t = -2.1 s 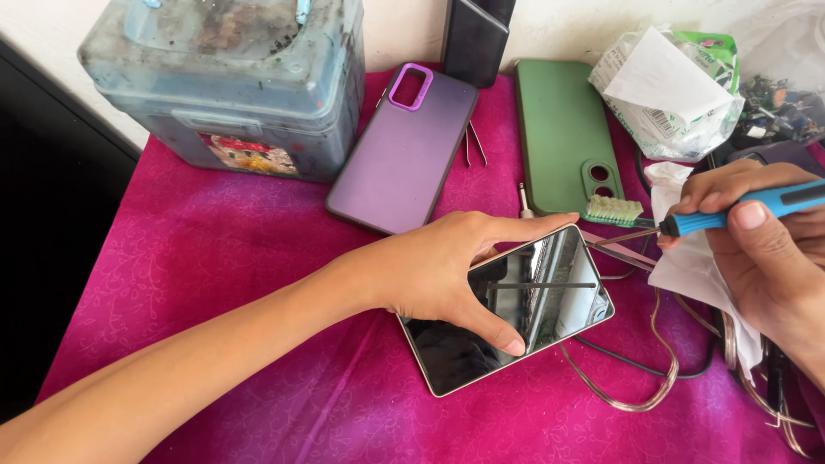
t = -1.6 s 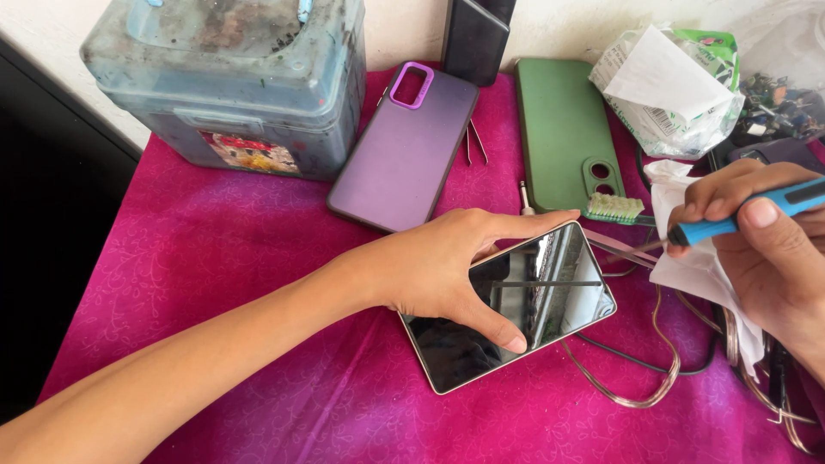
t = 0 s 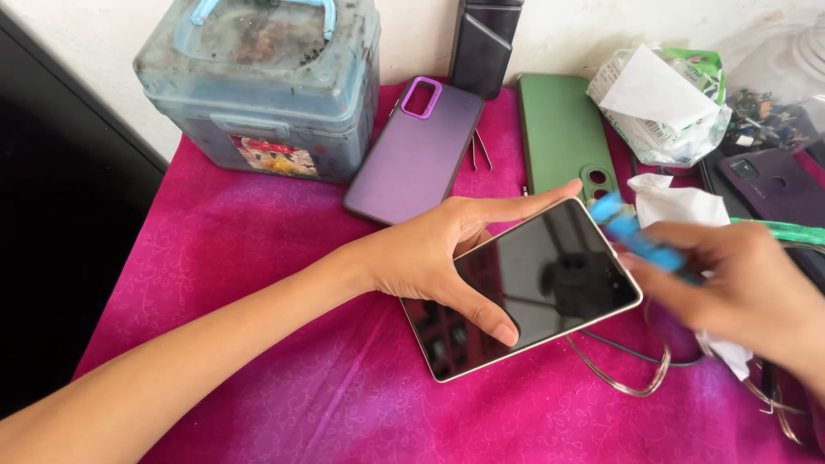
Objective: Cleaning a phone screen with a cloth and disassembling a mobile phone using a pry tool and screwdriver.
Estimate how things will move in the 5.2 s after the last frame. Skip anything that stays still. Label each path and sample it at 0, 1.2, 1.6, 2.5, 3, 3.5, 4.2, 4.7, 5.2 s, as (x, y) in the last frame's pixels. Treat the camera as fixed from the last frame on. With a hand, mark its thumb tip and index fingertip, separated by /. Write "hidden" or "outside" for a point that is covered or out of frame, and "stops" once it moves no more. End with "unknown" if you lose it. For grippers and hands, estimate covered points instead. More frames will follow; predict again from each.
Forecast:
gold-edged smartphone with black screen: (522, 289) (509, 301) (514, 295) (515, 291) (510, 288) (524, 243) (527, 226) stops
blue-handled screwdriver: (641, 241) (614, 298) (614, 298) (614, 298) (614, 298) (614, 298) (739, 152) (740, 318) (703, 304)
white cleaning tissue: (683, 213) (753, 232) hidden hidden (564, 331) (526, 294) (705, 323) (651, 363) (675, 392)
green toothbrush: (767, 231) (767, 231) (767, 231) (767, 231) (767, 231) (767, 231) (705, 181) (651, 184) (651, 184)
left hand: (512, 339)/(572, 185) (523, 336)/(582, 216) (520, 328)/(573, 212) (525, 326)/(578, 210) (527, 324)/(579, 211) (519, 222)/(525, 171) (509, 202)/(499, 169) (516, 217)/(496, 169) (517, 216)/(501, 166)
right hand: (637, 263)/(617, 248) (720, 178)/(710, 195) (614, 271)/(583, 251) (605, 262)/(585, 240) (630, 295)/(609, 270) (592, 305)/(615, 261) (749, 221)/(772, 239) (736, 300)/(761, 284) unknown

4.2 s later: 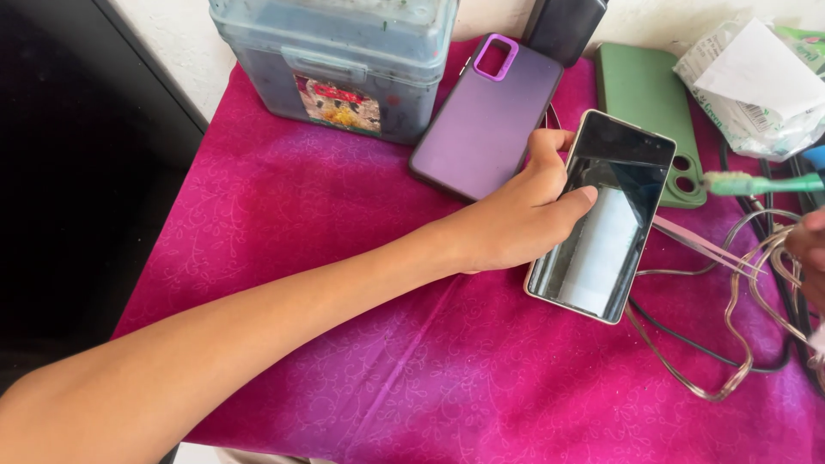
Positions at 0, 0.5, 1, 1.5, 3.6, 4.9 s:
blue-handled screwdriver: (812, 157) (777, 329) (758, 313) (717, 278) hidden hidden
white cleaning tissue: (817, 339) (724, 371) (767, 410) stops
left hand: (589, 187)/(572, 151) (598, 205)/(571, 151) (599, 203)/(577, 148) (606, 207)/(601, 138) (600, 206)/(585, 143) (600, 208)/(590, 149)
right hand: (803, 231)/outside (771, 310)/(800, 297) unknown

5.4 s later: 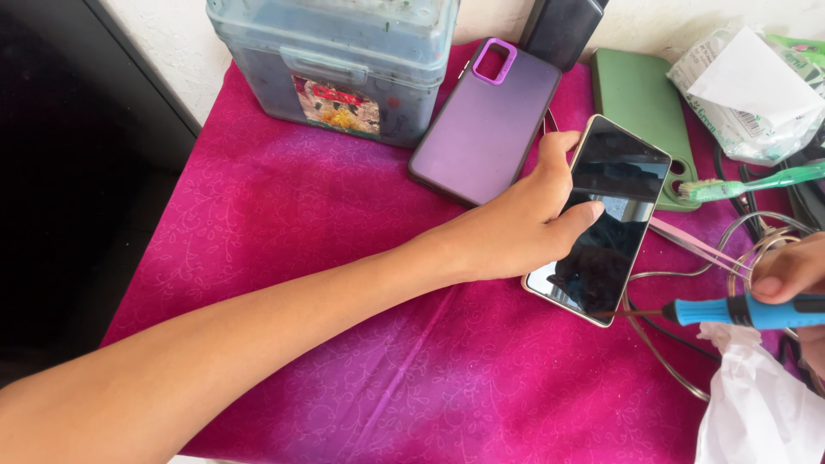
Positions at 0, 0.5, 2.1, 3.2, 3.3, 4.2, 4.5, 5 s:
blue-handled screwdriver: hidden (728, 307) hidden (731, 277) stops
white cleaning tissue: (758, 406) (758, 406) (758, 406) (670, 398) (668, 401) (657, 403) (658, 408) (646, 398)
left hand: (600, 205)/(576, 145) (600, 209)/(587, 157) (603, 210)/(603, 160) (597, 208)/(595, 156) (599, 205)/(595, 162) (600, 207)/(588, 176) (598, 208)/(588, 177) (600, 205)/(592, 170)

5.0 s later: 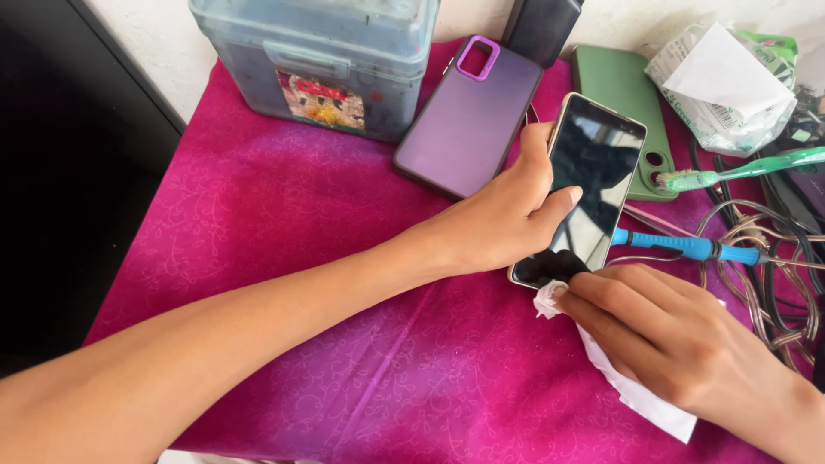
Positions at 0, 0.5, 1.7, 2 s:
gold-edged smartphone with black screen: (580, 197) (582, 195) (590, 233) (589, 246)
white cleaning tissue: (621, 374) (608, 372) (714, 293) (677, 268)
left hand: (573, 189)/(565, 157) (575, 191)/(574, 150) (597, 228)/(614, 166) (596, 237)/(623, 168)
right hand: (584, 319)/(562, 290) (558, 311)/(535, 288) (689, 177)/(689, 168) (655, 150)/(649, 140)

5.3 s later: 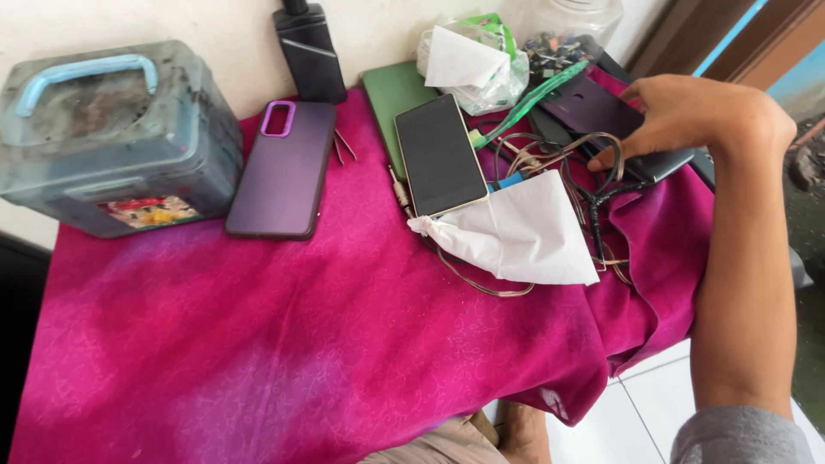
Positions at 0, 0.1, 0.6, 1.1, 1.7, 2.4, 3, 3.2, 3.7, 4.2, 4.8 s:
white cleaning tissue: (518, 232) (518, 232) (518, 232) (518, 232) (518, 232) (518, 232) (518, 232) (518, 232) (518, 232) (555, 250) (570, 247)
dark purple smartphone: (596, 110) (600, 109) (677, 81) (589, 72) (480, 201) (465, 222) (464, 256) (463, 255) (459, 261) (459, 210) (395, 141)
small metal tweezers: (343, 146) (343, 146) (343, 146) (343, 146) (343, 146) (343, 146) (343, 146) (337, 143) (332, 163) (307, 165) (307, 165)
right hand: (587, 167)/(647, 142) (609, 158)/(648, 119) (692, 115)/(702, 55) (595, 145)/(586, 42) (527, 239)/(463, 161) (501, 231)/(455, 166) (375, 125)/(389, 127) (339, 151)/(358, 135) (364, 161)/(379, 164) (551, 219)/(532, 179) (588, 232)/(584, 262)

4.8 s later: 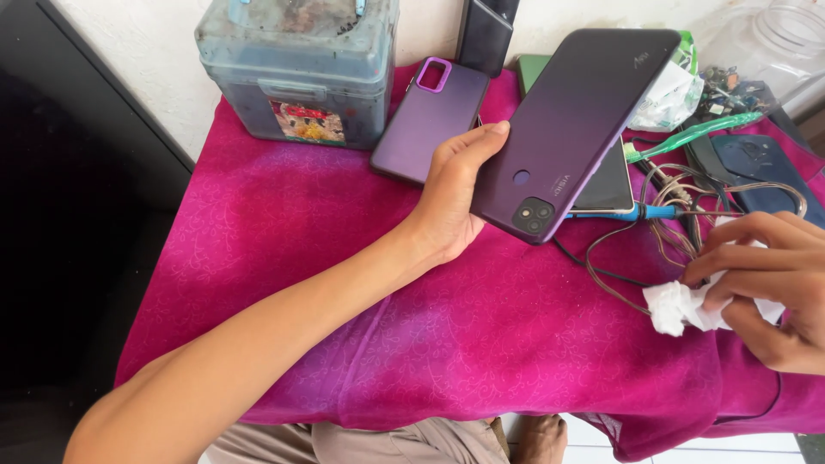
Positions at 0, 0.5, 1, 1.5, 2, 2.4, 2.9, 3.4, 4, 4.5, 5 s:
white cleaning tissue: (709, 294) (691, 308) stops
dark purple smartphone: (574, 133) (551, 93) (538, 83) (545, 95) (571, 154) (577, 179) (577, 192) (564, 188) (545, 158) (532, 139) (612, 202)
pink tweezers: hidden hidden hidden hidden hidden hidden hidden (737, 212) (671, 203) (606, 174) (702, 93)
left hand: (507, 126)/(520, 136) (483, 100)/(505, 107) (471, 92)/(493, 102) (477, 99)/(498, 104) (510, 134)/(518, 153) (530, 157)/(541, 168) (531, 169)/(556, 147) (520, 163)/(540, 147) (520, 156)/(503, 144) (530, 170)/(496, 137) (530, 153)/(559, 164)
right hand: (729, 286)/(712, 315) (707, 219)/(717, 205) (685, 181)/(723, 203) (584, 296)/(582, 220) (632, 200)/(629, 193) (631, 209)/(622, 214) unknown

